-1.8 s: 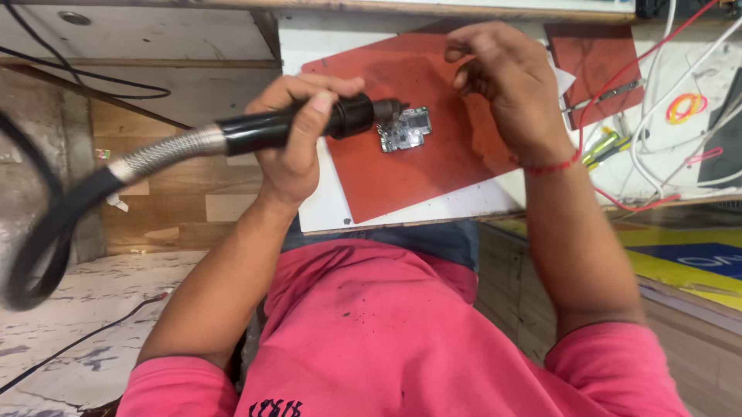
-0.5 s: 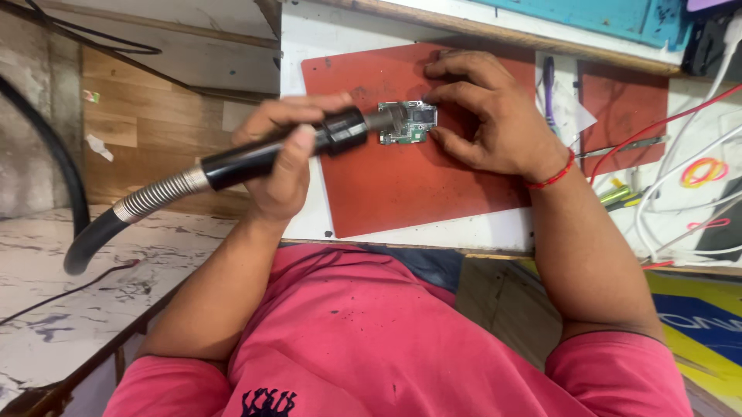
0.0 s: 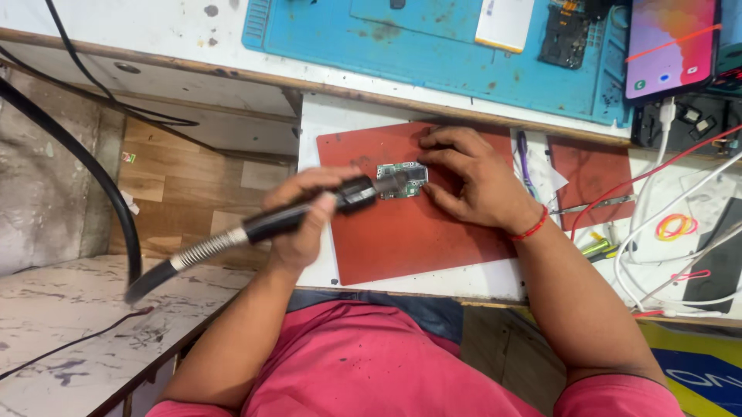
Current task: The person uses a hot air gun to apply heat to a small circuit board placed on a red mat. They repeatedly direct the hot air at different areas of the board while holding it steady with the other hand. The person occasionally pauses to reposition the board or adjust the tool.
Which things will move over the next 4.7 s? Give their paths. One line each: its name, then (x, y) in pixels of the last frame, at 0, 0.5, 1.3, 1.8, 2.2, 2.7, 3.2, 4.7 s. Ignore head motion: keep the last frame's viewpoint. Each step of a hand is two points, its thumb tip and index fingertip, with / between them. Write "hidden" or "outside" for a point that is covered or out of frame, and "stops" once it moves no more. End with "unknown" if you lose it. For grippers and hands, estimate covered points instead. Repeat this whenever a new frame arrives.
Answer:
black hot air gun with hose: (315, 208) (318, 210) (306, 201) (311, 207) (295, 201) (297, 197) (307, 199) (310, 213)
left hand: (330, 196)/(338, 183) (339, 202)/(347, 185) (316, 194)/(322, 175) (326, 190)/(333, 174) (305, 190)/(315, 174) (308, 183)/(318, 173) (326, 196)/(334, 181) (330, 198)/(337, 188)

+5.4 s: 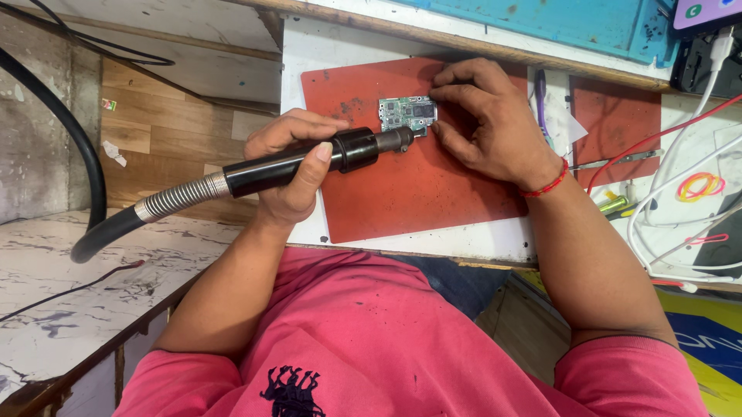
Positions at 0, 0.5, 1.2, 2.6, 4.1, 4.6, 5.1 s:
black hot air gun with hose: (303, 162) (299, 157) (300, 143) (320, 152) (332, 151) (326, 140) (325, 152)
small green circuit board: (408, 115) (409, 116) (408, 121) (433, 142) (436, 138) (438, 141) (449, 134)
left hand: (326, 145)/(332, 134) (318, 141)/(325, 127) (315, 133)/(319, 116) (341, 145)/(350, 127) (356, 149)/(361, 128) (345, 135)/(348, 113) (353, 149)/(357, 128)
right hand: (440, 125)/(434, 95) (441, 126)/(436, 95) (438, 133)/(436, 100) (461, 158)/(468, 132) (462, 156)/(467, 119) (463, 152)/(471, 117) (476, 144)/(481, 109)

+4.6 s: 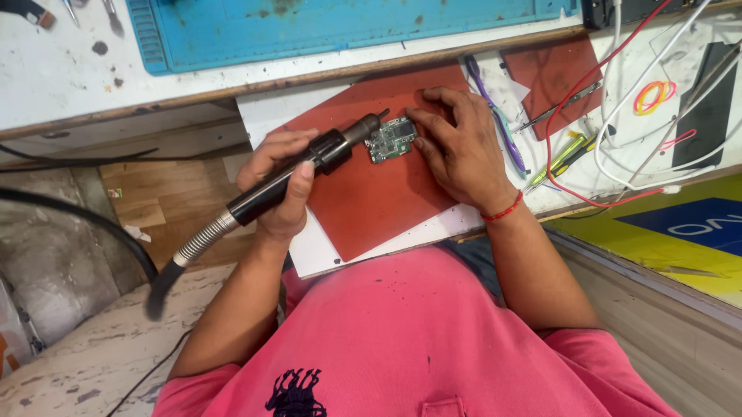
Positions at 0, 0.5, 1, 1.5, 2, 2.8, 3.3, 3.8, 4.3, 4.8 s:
black hot air gun with hose: (292, 175) (296, 184) (308, 188) (306, 179) (292, 179) (306, 189) (311, 191) (307, 183) (312, 186) (318, 188)
left hand: (306, 166)/(303, 146) (317, 174)/(315, 155) (335, 184)/(331, 159) (327, 177)/(324, 151) (305, 169)/(303, 148) (336, 184)/(333, 159) (338, 189)/(335, 163) (327, 175)/(322, 151) (338, 182)/(332, 155) (348, 186)/(341, 158)
right hand: (416, 140)/(409, 110) (425, 129)/(415, 100) (420, 139)/(416, 105) (422, 139)/(416, 108) (417, 146)/(411, 116) (421, 152)/(411, 128) stops

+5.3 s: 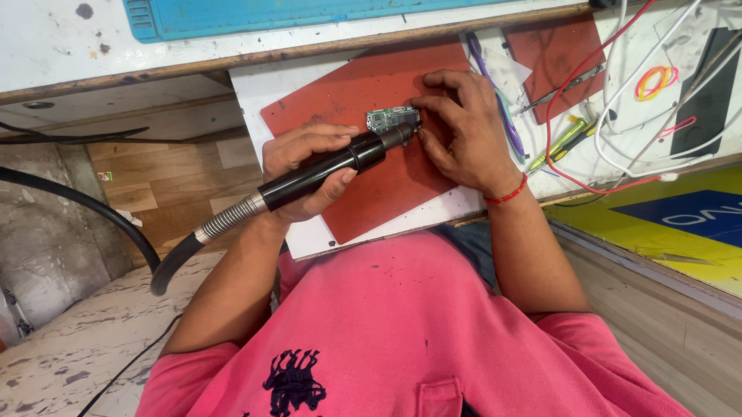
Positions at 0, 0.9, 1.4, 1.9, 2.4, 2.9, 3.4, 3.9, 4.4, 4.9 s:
black hot air gun with hose: (323, 170) (308, 169) (315, 173) (309, 174) (304, 159) (294, 168) (307, 172) (306, 160) (313, 165) (320, 177)
small green circuit board: (393, 122) (393, 126) (393, 123) (393, 121) (411, 115) (410, 120) (406, 118) (403, 123) (397, 127) (396, 124)
left hand: (354, 171)/(348, 142) (337, 160)/(331, 138) (346, 169)/(340, 148) (335, 165)/(332, 143) (323, 150)/(320, 126) (315, 162)/(314, 138) (334, 166)/(328, 140) (326, 148)/(320, 124) (337, 162)/(334, 136) (351, 175)/(347, 149)
right hand: (425, 132)/(416, 102) (424, 132)/(416, 103) (424, 132)/(416, 103) (413, 151)/(408, 102) (423, 137)/(423, 97) (434, 136)/(419, 98) (437, 124)/(431, 86) (431, 125)/(425, 94) (428, 129)/(420, 100) (430, 127)/(419, 101)

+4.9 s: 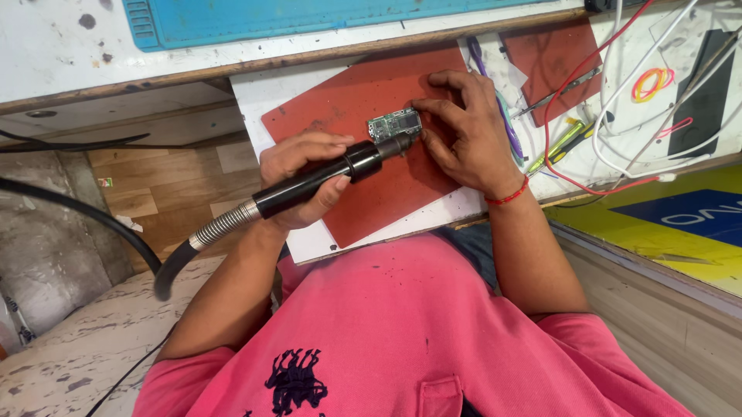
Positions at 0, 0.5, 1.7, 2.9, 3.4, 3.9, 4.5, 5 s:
black hot air gun with hose: (319, 180) (317, 173) (305, 162) (293, 181) (290, 176) (290, 172) (303, 169) (305, 165)
left hand: (350, 177)/(346, 152) (344, 174)/(337, 145) (323, 151)/(317, 129) (317, 174)/(306, 146) (311, 170)/(305, 144) (316, 169)/(315, 146) (318, 165)/(318, 146) (322, 157)/(317, 141)
right hand: (427, 129)/(416, 104) (426, 125)/(418, 102) (418, 134)/(426, 96) (435, 139)/(417, 104) (425, 139)/(418, 101) (426, 146)/(422, 105) (422, 147)/(413, 109) (419, 150)/(408, 109)

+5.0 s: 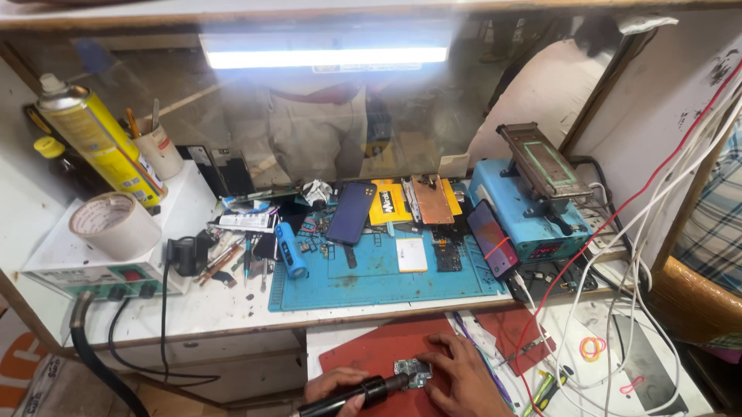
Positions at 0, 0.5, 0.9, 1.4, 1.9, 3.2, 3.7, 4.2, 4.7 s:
black hot air gun with hose: (344, 400) (337, 391) (347, 408) (340, 394) (342, 398) (348, 398) (343, 391) (341, 381) (341, 377)
left hand: (358, 393)/(356, 380) (354, 385)/(354, 371) (360, 398)/(360, 381) (353, 396)/(355, 377) (356, 394)/(356, 374) (370, 387)/(367, 369) (362, 388)/(358, 371) (356, 375)/(352, 358) (356, 368)/(350, 356)
right hand: (432, 389)/(421, 355) (427, 382)/(418, 350) (431, 388)/(422, 355) (426, 383)/(418, 352) (431, 382)/(422, 351) (433, 368)/(424, 344) (430, 369)/(422, 352) stops

